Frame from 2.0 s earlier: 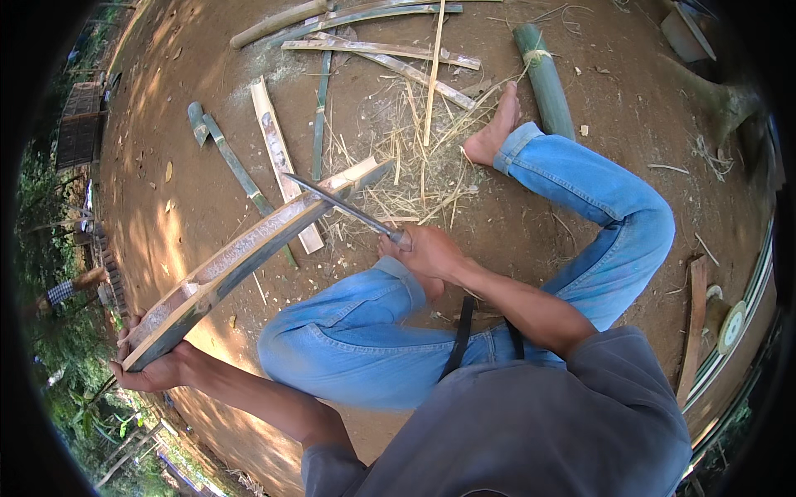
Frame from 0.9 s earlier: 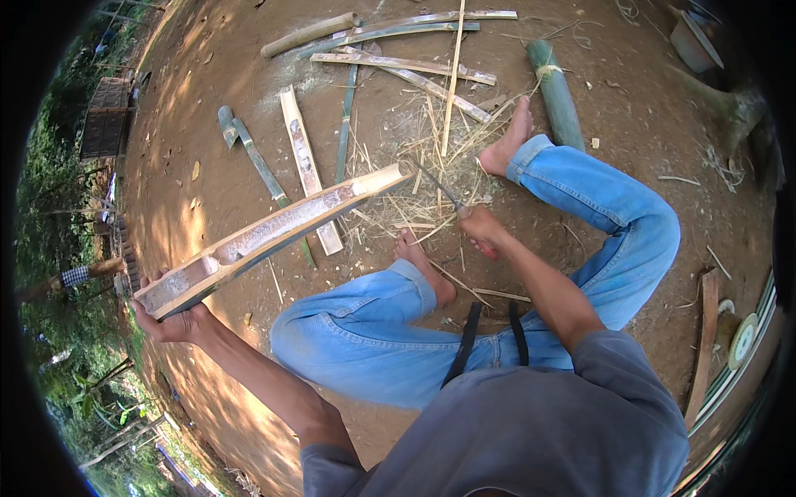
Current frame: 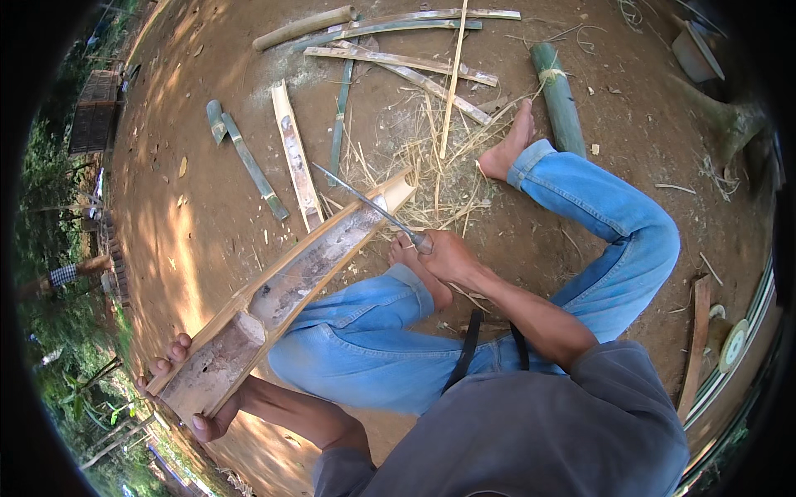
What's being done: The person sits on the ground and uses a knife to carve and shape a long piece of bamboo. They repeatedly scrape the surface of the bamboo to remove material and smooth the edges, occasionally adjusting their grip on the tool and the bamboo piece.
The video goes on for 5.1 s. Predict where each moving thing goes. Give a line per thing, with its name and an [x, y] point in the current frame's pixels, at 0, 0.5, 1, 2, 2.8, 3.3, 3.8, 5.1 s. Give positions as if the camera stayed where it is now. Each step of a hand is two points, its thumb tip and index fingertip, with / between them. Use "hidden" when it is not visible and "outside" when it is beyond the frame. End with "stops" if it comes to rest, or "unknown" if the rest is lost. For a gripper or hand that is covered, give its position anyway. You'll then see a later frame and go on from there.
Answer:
split bamboo half: [296, 280] [302, 275] [299, 266] [276, 256] [278, 256] [273, 251] [270, 241] [261, 235]
long steel knife: [377, 209] [373, 216] [412, 192] [390, 199] [414, 189] [354, 227] [430, 198] [411, 206]
left hand: [200, 430]/[141, 375] [203, 440]/[143, 382] [194, 434]/[138, 379] [151, 372]/[134, 338] [152, 373]/[134, 339] [143, 359]/[128, 328] [131, 340]/[122, 308] [120, 308]/[125, 290]
right hand: [415, 266]/[417, 255] [428, 244]/[433, 244] [447, 225]/[452, 226] [425, 233]/[430, 232] [435, 219]/[440, 219] [411, 251]/[417, 251] [447, 228]/[452, 231] [439, 225]/[444, 231]

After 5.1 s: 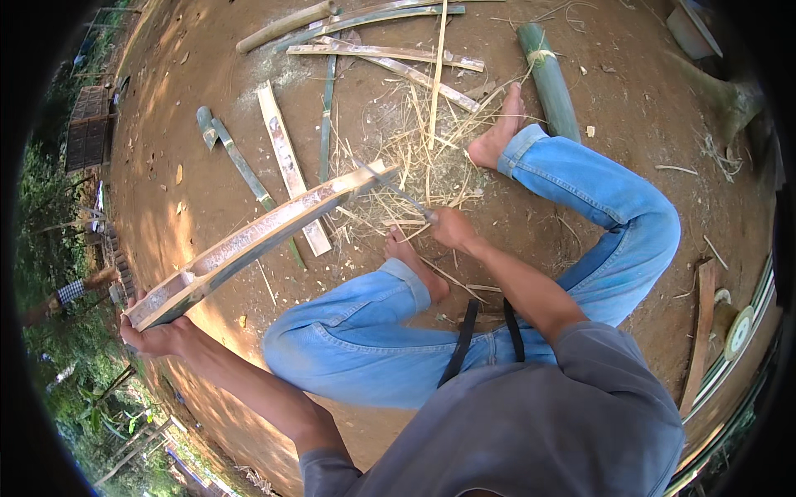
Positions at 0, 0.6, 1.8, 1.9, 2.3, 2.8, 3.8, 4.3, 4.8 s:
split bamboo half: [255, 236] [256, 239] [274, 261] [276, 262] [227, 262] [148, 235] [325, 243] [222, 237] [212, 203]
long steel knife: [404, 198] [401, 195] [412, 183] [428, 176] [424, 188] [435, 219] [435, 219] [439, 200] [448, 207]
left hand: [126, 316]/[130, 299] [137, 330]/[128, 308] [169, 393]/[132, 351] [166, 389]/[129, 347] [101, 359]/[61, 287] unknown
right hand: [433, 216]/[439, 221] [426, 218]/[435, 227] [439, 211]/[445, 213] [449, 202]/[457, 205] [426, 225]/[445, 174] [368, 251]/[365, 229] [347, 192]/[341, 211] [451, 231]/[463, 209] [456, 234]/[467, 245]

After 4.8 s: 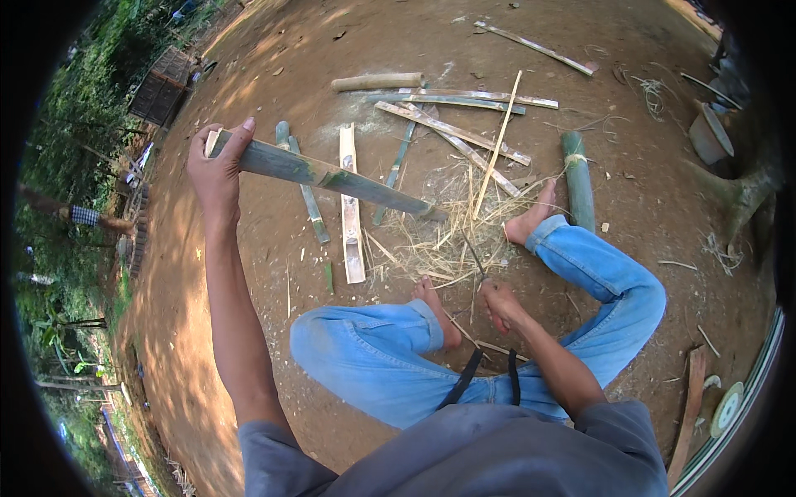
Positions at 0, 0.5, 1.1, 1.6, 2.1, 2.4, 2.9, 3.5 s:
split bamboo half: [323, 176] [321, 213] [325, 236] [337, 243] [333, 232] [328, 226] [321, 219] [330, 245]
long steel knife: [479, 265] [338, 243] [327, 286] [385, 259] [444, 232] [449, 225] [472, 232] [337, 241]
left hand: [248, 123]/[226, 126] [248, 201]/[216, 184] [244, 264]/[207, 244] [251, 284]/[209, 259] [231, 267]/[197, 244] [212, 251]/[187, 230] [193, 224]/[176, 206] [197, 289]/[196, 250]
right hand: [479, 290]/[485, 303] [400, 301]/[410, 289] [411, 318]/[414, 307] [443, 303]/[443, 294] [460, 276]/[464, 276] [464, 263]/[467, 266] [479, 262]/[483, 265] [395, 296]/[406, 278]

